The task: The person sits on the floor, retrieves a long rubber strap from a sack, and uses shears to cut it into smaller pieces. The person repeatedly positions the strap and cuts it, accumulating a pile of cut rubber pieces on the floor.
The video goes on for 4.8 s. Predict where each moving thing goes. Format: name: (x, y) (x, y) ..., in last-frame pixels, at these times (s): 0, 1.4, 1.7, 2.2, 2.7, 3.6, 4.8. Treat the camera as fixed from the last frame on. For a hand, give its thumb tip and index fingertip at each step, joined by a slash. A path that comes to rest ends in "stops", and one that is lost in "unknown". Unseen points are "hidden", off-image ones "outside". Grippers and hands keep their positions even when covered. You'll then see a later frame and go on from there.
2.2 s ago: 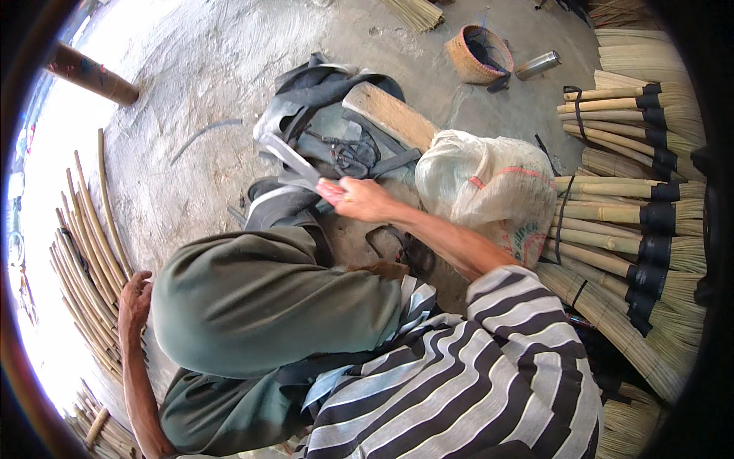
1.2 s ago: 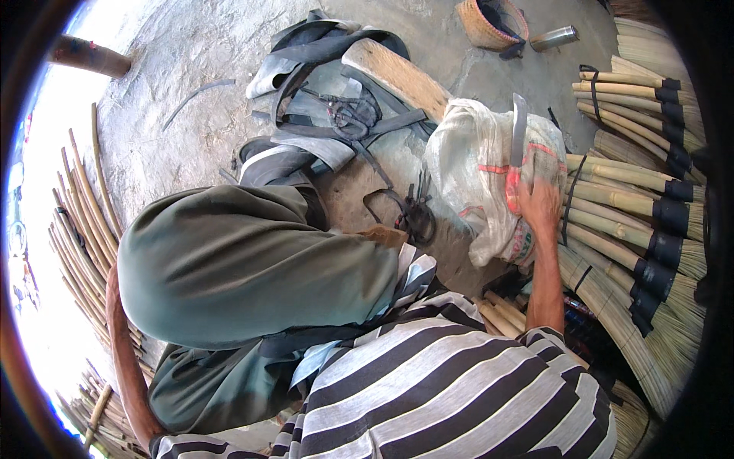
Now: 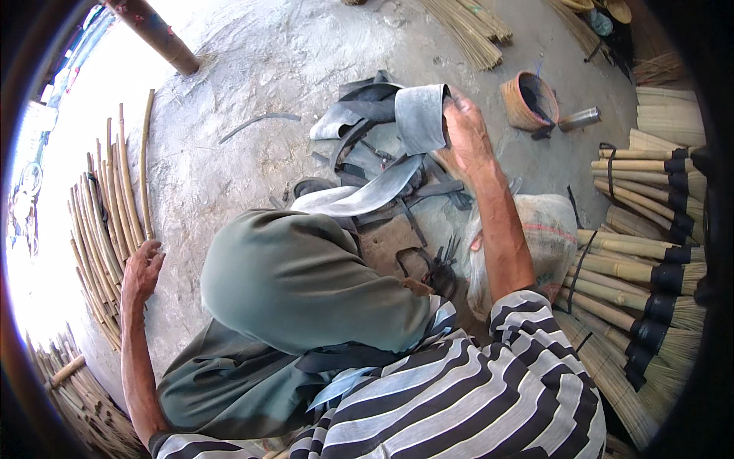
white woven sack with red stripe: (533, 243) (533, 243) (533, 243) (533, 243) (520, 241) (522, 256) (517, 256)
long wide rubber strap: (415, 126) (161, 94) (138, 113) (127, 153) (62, 202) (74, 250) (70, 202)
left hand: (161, 256)/(158, 244) (106, 150)/(129, 135) (45, 182)/(65, 157) unknown

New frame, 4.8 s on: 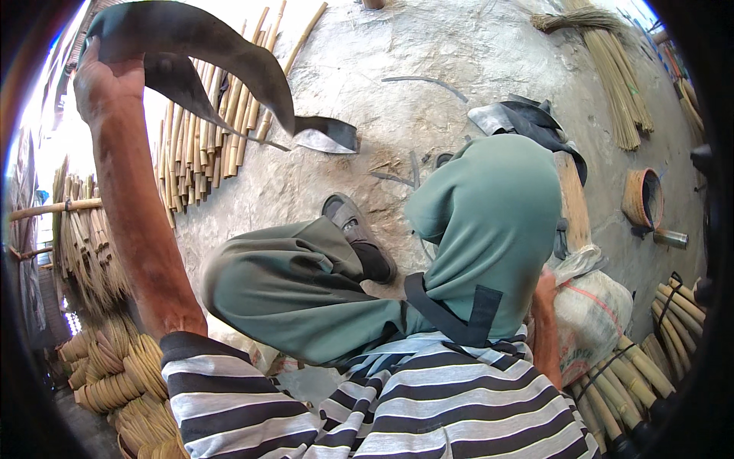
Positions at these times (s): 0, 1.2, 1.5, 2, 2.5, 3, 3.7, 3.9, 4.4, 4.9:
white woven sack with red stripe: (587, 316) (552, 327) stops
long wide rubber strap: (212, 46) (238, 62) (299, 54) (279, 74) (273, 79) (230, 107) (308, 39) (355, 19) (294, 49) (314, 27)
left hand: (94, 43)/(105, 27) (134, 14)/outside (222, 28)/(243, 19) (224, 32)/(240, 21) (221, 43)/(234, 35) (196, 50)/(207, 45) (268, 57)/(320, 72) (356, 133)/(363, 136) (213, 32)/(231, 23) (285, 54)/(320, 55)
right hand: (532, 267)/(528, 271) (195, 25)/(195, 27) (262, 22)/(261, 29) (262, 49)/(277, 50) (259, 61)/(266, 65) (273, 185)/(279, 188) outside outside (295, 4)/(289, 42) outside

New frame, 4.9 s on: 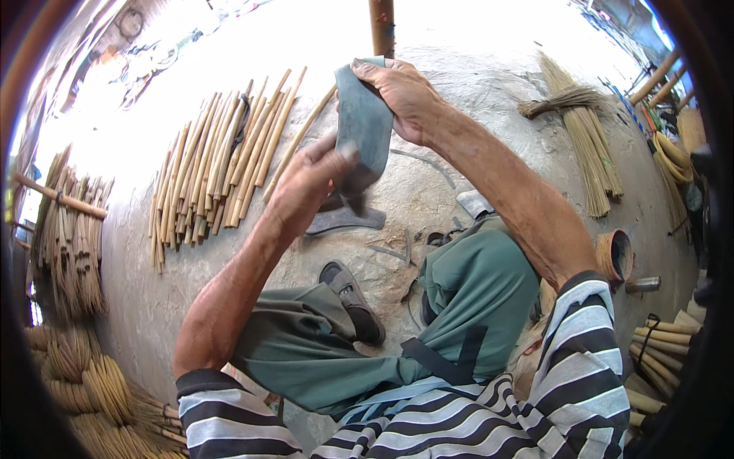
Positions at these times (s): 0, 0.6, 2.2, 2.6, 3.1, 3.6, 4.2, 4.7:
long wide rubber strap: (362, 120) (425, 120) (270, 148) (279, 142) (269, 149) (274, 147) (272, 148) (281, 148)
shears with wrapped black handles: hidden hidden (483, 352) (487, 350) (486, 358) (542, 325) (533, 333) (557, 301)
thin black rubber strip: hidden hidden hidden hidden hidden (517, 336) (505, 317) (536, 307)
left hand: (344, 142)/(360, 144) (374, 230)/(360, 232) (232, 116)/(233, 113) (242, 121)/(242, 117) (234, 125)/(236, 124) (233, 126)/(237, 122) (233, 131)/(237, 126) (239, 131)/(244, 123)
right hand: (355, 63)/(344, 79) (446, 39)/(433, 50) (475, 360)/(481, 369) (476, 353)/(496, 357) (483, 370)/(497, 364) (546, 339)/(535, 327) (533, 339)/(540, 333) (553, 308)/(565, 300)

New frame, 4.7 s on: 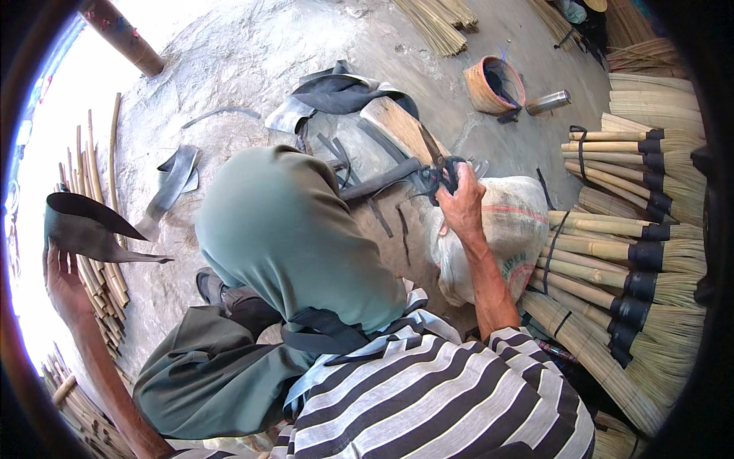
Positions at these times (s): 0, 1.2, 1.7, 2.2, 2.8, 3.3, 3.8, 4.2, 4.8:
long wide rubber strap: (86, 227) (80, 224) (110, 224) (84, 202) (129, 246) (90, 252) (130, 261) (76, 226) (107, 252)
shears with wrapped black handles: (440, 170) outside (48, 94) (67, 101) (59, 124) (73, 93) outside hidden hidden
thin black rubber strip: (419, 189) (210, 63) (62, 163) (88, 147) hidden hidden (142, 103) (64, 111) (63, 191)
left hand: (52, 252)/(52, 240) (59, 229)/(65, 211) (89, 207)/(103, 198) (77, 195)/(76, 182) (86, 189)/(89, 179) (85, 254)/(84, 223) (122, 254)/(121, 227) (66, 237)/(73, 219) (91, 244)/(92, 240)
right hand: (441, 180)/(451, 165) (220, 19)/outside (53, 125)/(56, 105) (85, 113)/(75, 89) (86, 144)/(63, 113) (91, 96)/(70, 68) (107, 20)/(118, 13) unknown

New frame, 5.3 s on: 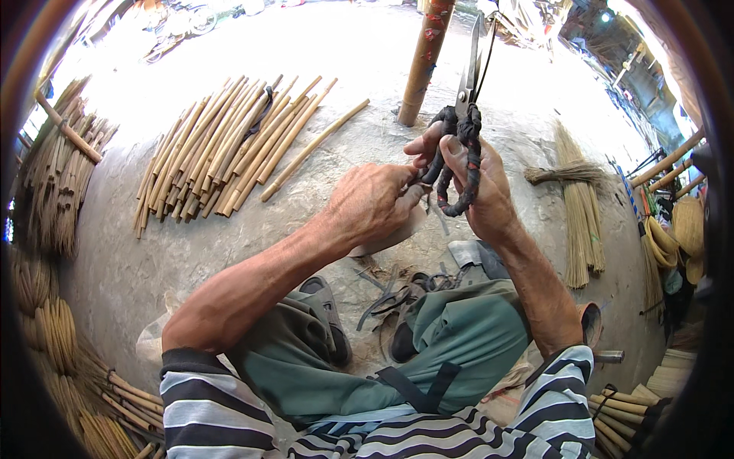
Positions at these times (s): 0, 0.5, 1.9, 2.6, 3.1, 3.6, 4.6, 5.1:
long wide rubber strap: (392, 235) (368, 236) (461, 168) (492, 133) (424, 158) (409, 188) (423, 173) (353, 147)
shears with wrapped black handles: (466, 124) (545, 132) (517, 93) (498, 84) (480, 75) (451, 115) (475, 114) (453, 142)
thin black rubber strip: (422, 178) (448, 240) hidden hidden hidden hidden hidden hidden
left hand: (417, 194)/(411, 187) (406, 268)/(408, 253) (416, 235)/(418, 233) (362, 206)/(355, 193) (433, 139)/(430, 107) (416, 154)/(423, 156) (406, 140)/(417, 139) (322, 104)/(333, 102)
right hand: (448, 137)/(431, 136) (530, 124)/(525, 121) (497, 105)/(506, 88) (525, 7)/outside (447, 96)/(444, 72) (433, 139)/(436, 118) (453, 130)/(456, 120) (438, 148)/(428, 158)

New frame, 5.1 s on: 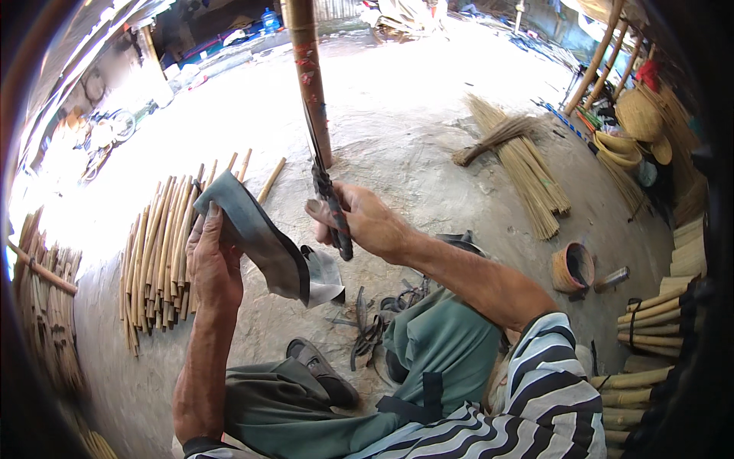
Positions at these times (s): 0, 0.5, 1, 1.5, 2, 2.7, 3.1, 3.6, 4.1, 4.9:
long wide rubber strap: (252, 229) (204, 217) (157, 203) (192, 229) (232, 260) (244, 278) (246, 279) (272, 278) (302, 283) (272, 196)
shears with wrapped black handles: (326, 189) (299, 236) (301, 239) (296, 236) (298, 254) (293, 266) (292, 266) (314, 202) (310, 203) outside
left hand: (212, 207)/(223, 198) (149, 204)/(162, 193) (82, 181)/(88, 169) (171, 214)/(185, 204) (220, 237)/(236, 239) (240, 255)/(249, 264) (240, 256)/(246, 273) (265, 267)/(276, 273) (287, 258)/(308, 262) (278, 246)/(279, 257)
right hand: (309, 205)/(315, 211) (295, 260)/(311, 266) (296, 261)/(310, 267) (309, 238)/(299, 280) (310, 253)/(307, 298) (294, 264)/(319, 306) (295, 266)/(336, 303) (298, 245)/(309, 245) (310, 248)/(314, 237) (324, 42)/(322, 25)

